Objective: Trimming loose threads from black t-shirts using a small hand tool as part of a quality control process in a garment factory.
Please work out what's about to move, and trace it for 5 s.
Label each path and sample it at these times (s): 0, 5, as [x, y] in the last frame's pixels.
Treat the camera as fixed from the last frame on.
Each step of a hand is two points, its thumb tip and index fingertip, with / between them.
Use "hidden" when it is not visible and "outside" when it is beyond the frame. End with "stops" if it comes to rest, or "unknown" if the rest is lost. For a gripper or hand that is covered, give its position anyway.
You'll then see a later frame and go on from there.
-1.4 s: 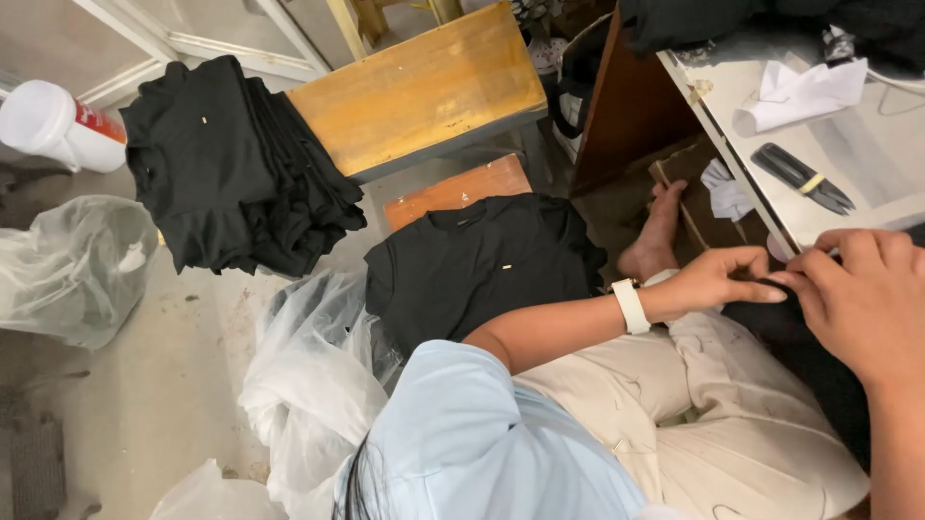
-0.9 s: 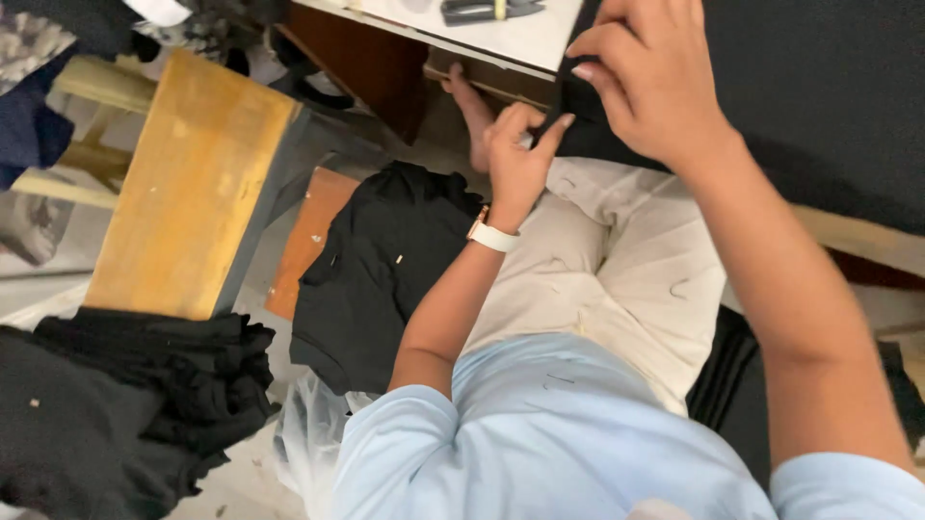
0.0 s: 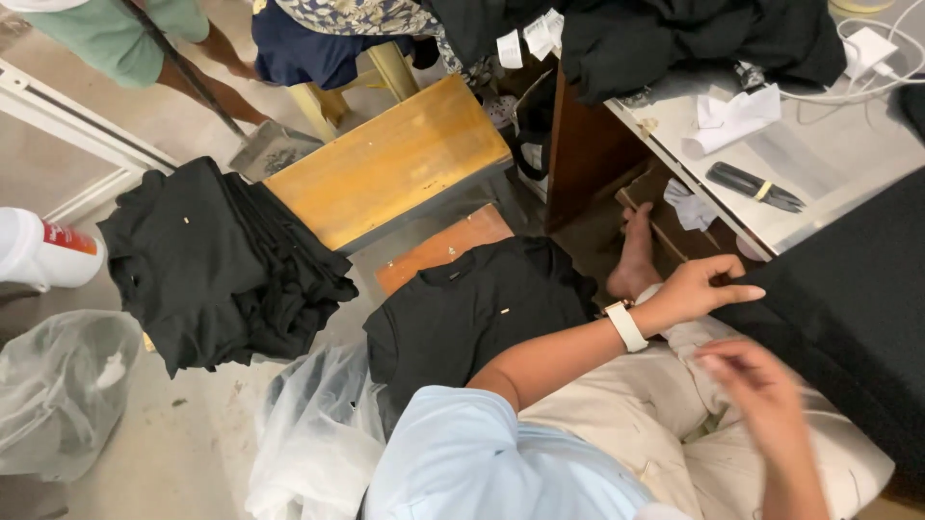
black t-shirt: [853, 311] [796, 308]
right hand: [707, 361]/[699, 356] [823, 197]/[811, 196]

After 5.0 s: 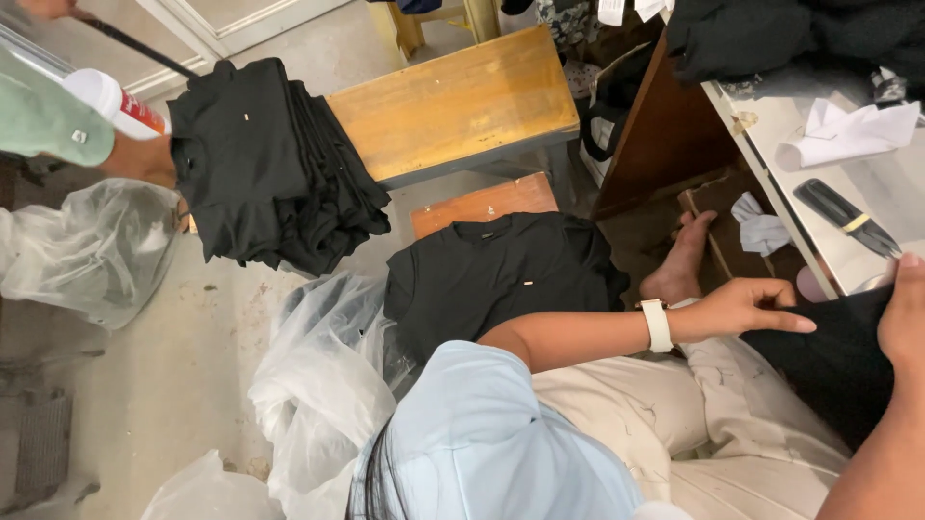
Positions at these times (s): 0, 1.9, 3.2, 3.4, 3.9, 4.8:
black t-shirt: [838, 361] [848, 355] [865, 373] [858, 370] [858, 369] [875, 352]
left hand: [806, 327]/[769, 316] [809, 319]/[801, 321] [772, 335]/[766, 333] [770, 335]/[766, 334] [770, 339]/[757, 337] [779, 329]/[767, 323]
right hand: [915, 251]/[900, 246] [923, 243]/[924, 254] outside outside outside outside

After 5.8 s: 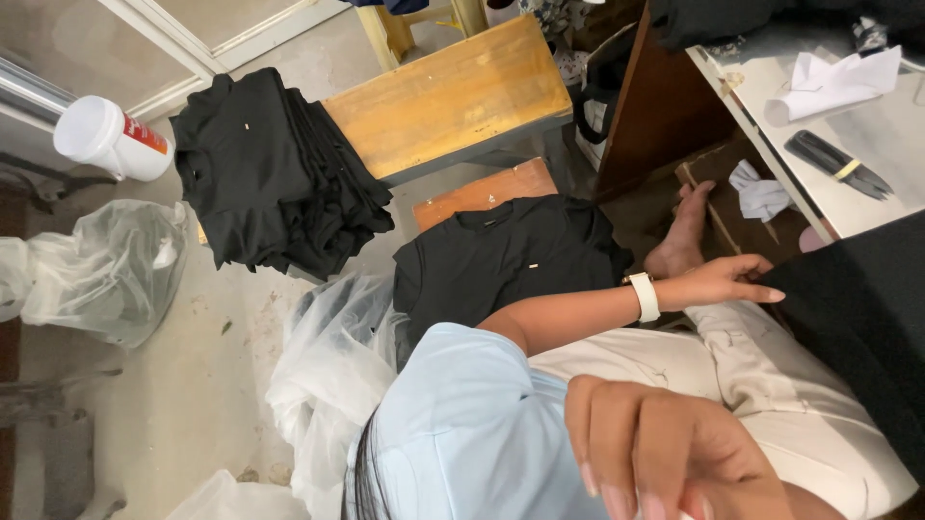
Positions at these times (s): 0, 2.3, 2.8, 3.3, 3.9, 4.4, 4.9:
black t-shirt: [864, 318] [824, 306] outside outside outside outside outside
left hand: [777, 296]/[778, 285] [787, 288]/[781, 284] [789, 275]/[771, 270] [762, 283]/[761, 266] [768, 283]/[790, 262] [806, 221]/[768, 226] [812, 273]/[797, 271]
right hand: [682, 491]/[662, 507] [886, 206]/[911, 198] [879, 201]/outside [910, 323]/[900, 297] outside outside outside

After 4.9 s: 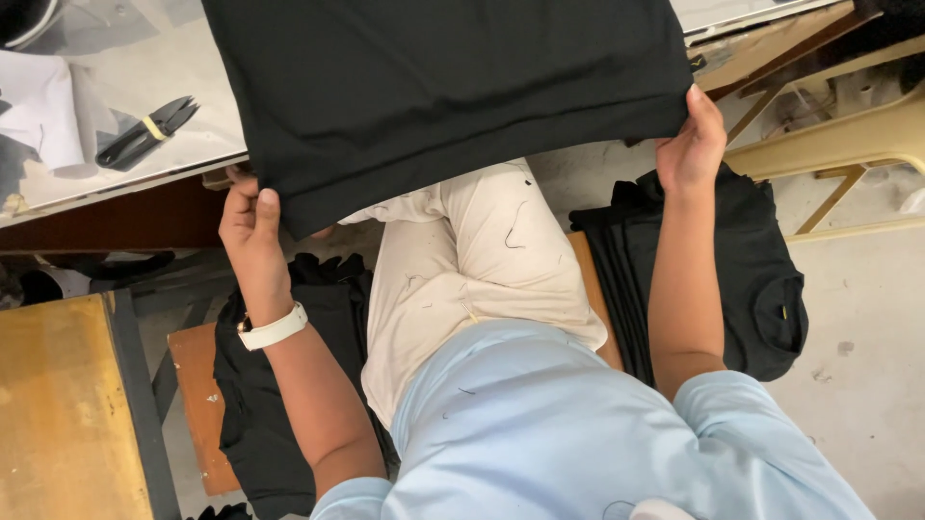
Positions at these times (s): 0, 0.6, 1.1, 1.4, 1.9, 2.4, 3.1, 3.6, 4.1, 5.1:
black t-shirt: [455, 79] [437, 78] [416, 69] [382, 70] [355, 64] [335, 59] [376, 49] [378, 46] [371, 23] [411, 71]
black thread snips with yellow band: [146, 133] [146, 133] [146, 133] [146, 133] [146, 133] [146, 133] [370, 138] [469, 133] [417, 82] [119, 85]
left hand: [266, 192]/[275, 189] [267, 193]/[277, 198] [294, 179]/[287, 179] [469, 158]/[481, 157] [472, 125]/[489, 135] [413, 113]/[422, 121] [397, 153]/[367, 122] [489, 150]/[473, 115] [428, 99]/[405, 74] [253, 188]/[219, 173]
right hand: [693, 86]/[672, 87] [644, 100]/[660, 107] [631, 129]/[650, 146] [551, 140]/[571, 151] [514, 149]/[538, 155] [507, 153]/[538, 159] [521, 127]/[528, 131] [521, 134]/[524, 132] [512, 137]/[523, 137] [737, 75]/[757, 40]

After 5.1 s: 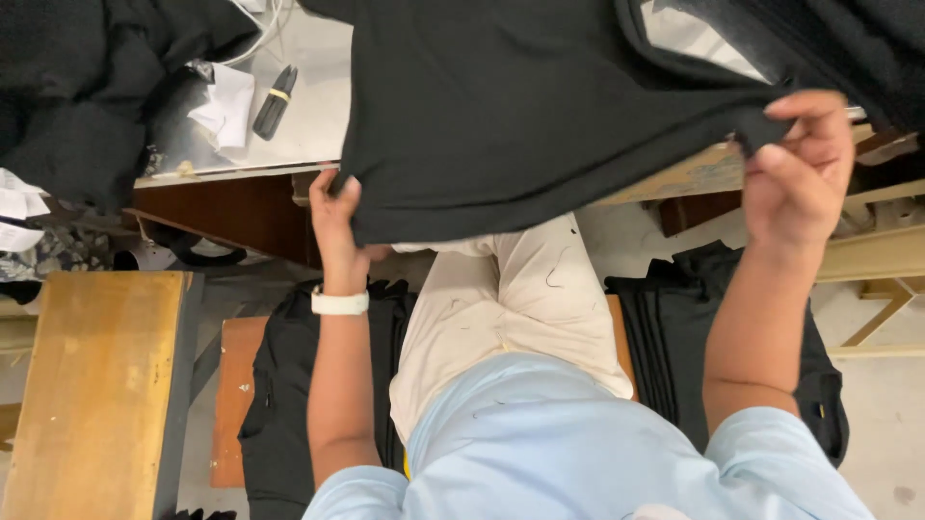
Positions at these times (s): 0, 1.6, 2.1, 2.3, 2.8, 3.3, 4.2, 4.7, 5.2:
black t-shirt: [506, 108] hidden hidden hidden [532, 20] [535, 46] outside outside outside

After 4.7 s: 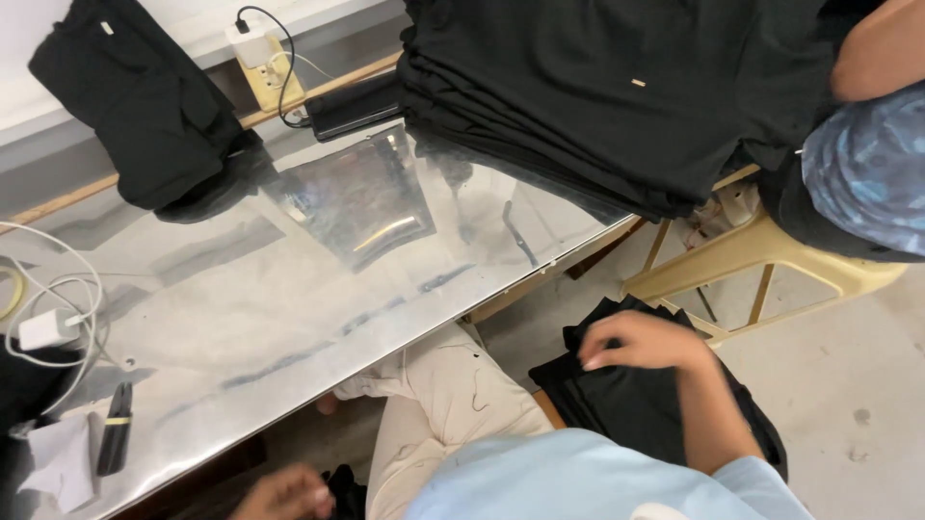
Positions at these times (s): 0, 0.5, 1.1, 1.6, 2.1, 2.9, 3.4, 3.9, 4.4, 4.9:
black t-shirt: [347, 494] [347, 494] outside [243, 507] [288, 245] [300, 314] [270, 326] [272, 327] [290, 329] [293, 331]
right hand: [584, 367]/[582, 364] [420, 470]/[430, 453] [317, 493]/[307, 493] [552, 265]/[519, 250] [588, 208]/[566, 169] [228, 238]/[217, 194] [237, 258]/[218, 205] [246, 270]/[215, 214] [248, 275]/[206, 224] [252, 275]/[204, 227]

